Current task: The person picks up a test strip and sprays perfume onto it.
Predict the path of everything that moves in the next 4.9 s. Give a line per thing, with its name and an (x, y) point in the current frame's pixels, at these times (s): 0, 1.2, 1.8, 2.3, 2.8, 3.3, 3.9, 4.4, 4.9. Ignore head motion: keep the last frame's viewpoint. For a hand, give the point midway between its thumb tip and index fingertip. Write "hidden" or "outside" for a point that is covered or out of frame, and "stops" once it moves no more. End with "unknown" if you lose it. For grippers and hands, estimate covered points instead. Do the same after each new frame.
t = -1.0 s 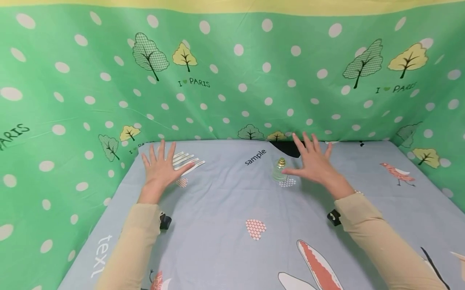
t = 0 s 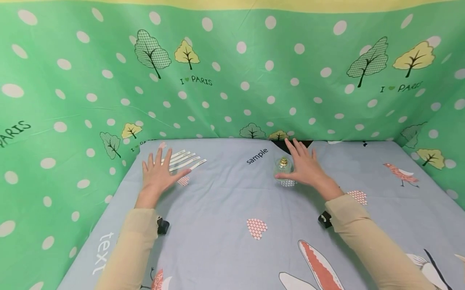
glass perfume bottle: (283, 168) (283, 168) (283, 168) (283, 167) (284, 168) (284, 167) (287, 163) (290, 159) (292, 157)
white paper test strip: (192, 167) (192, 167) (192, 167) (189, 168) (191, 168) (190, 168) (193, 165) (196, 158) (203, 155)
right hand: (280, 158) (280, 160) (279, 161) (278, 164) (280, 165) (280, 166) (283, 162) (287, 155) (289, 153)

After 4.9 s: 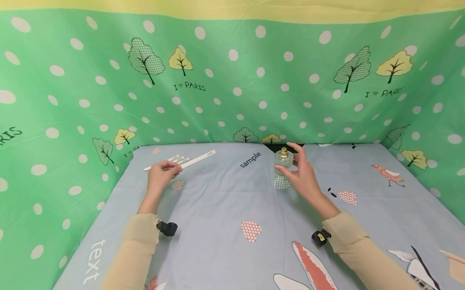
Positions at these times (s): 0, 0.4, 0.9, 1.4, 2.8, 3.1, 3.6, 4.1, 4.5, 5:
glass perfume bottle: (284, 160) (287, 159) (290, 160) (288, 162) (276, 164) (273, 165) (271, 165) (273, 163) stops
white paper test strip: (197, 159) (202, 156) (210, 156) (219, 156) (236, 158) (239, 158) (243, 158) stops
left hand: (175, 168) (180, 166) (188, 165) (197, 164) (214, 165) (217, 165) (220, 165) stops
right hand: (281, 155) (283, 156) (285, 158) (282, 160) (270, 162) (267, 163) (263, 162) (266, 160) stops

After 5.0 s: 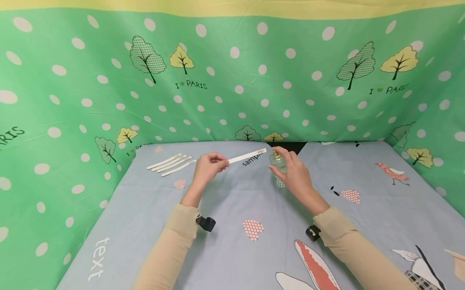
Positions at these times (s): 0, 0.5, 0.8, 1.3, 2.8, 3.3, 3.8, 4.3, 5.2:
white paper test strip: (247, 155) (245, 152) (245, 152) (243, 154) (239, 164) stops
left hand: (225, 162) (224, 158) (225, 157) (225, 160) (212, 168) (196, 163) (176, 163) (164, 166) (160, 175)

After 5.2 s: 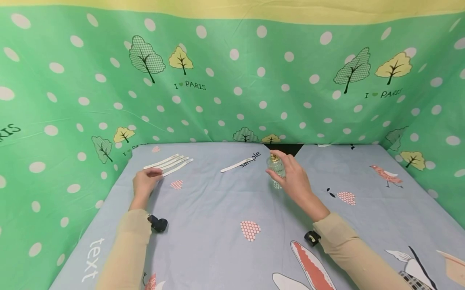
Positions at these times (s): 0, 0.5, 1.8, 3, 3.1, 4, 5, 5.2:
white paper test strip: (177, 168) (179, 167) (208, 154) (239, 157) (240, 157) (247, 159) (243, 160) (242, 160)
left hand: (157, 175) (161, 175) (189, 160) (220, 163) (221, 163) (228, 164) (225, 166) (224, 166)

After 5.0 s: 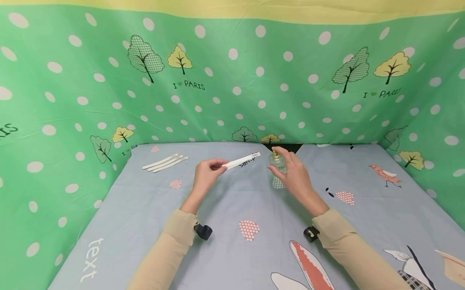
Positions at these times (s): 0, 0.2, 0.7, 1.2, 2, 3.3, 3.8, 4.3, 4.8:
glass perfume bottle: (276, 160) (277, 160) (279, 160) (281, 160) (283, 160) (290, 158) stops
white paper test strip: (242, 160) (241, 160) (239, 164) (240, 167) stops
left hand: (224, 165) (223, 166) (223, 168) (224, 173) (206, 168) (151, 166) (147, 172) stops
right hand: (269, 158) (270, 157) (272, 157) (273, 157) (274, 157) (282, 156) stops

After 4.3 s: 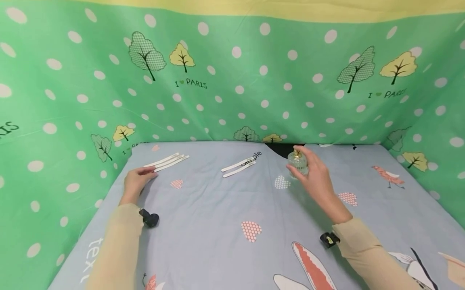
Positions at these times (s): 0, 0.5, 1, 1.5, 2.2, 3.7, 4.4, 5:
glass perfume bottle: (297, 160) (295, 159) (295, 160) (296, 159) (299, 160) (290, 158) stops
white paper test strip: (172, 164) (172, 164) (173, 162) (181, 160) (207, 154) (247, 155) (259, 155) (255, 153)
left hand: (150, 172) (151, 171) (152, 172) (159, 168) (185, 160) (222, 162) (236, 160) (233, 158)
right hand: (290, 157) (288, 156) (287, 157) (288, 156) (291, 156) (282, 154) stops

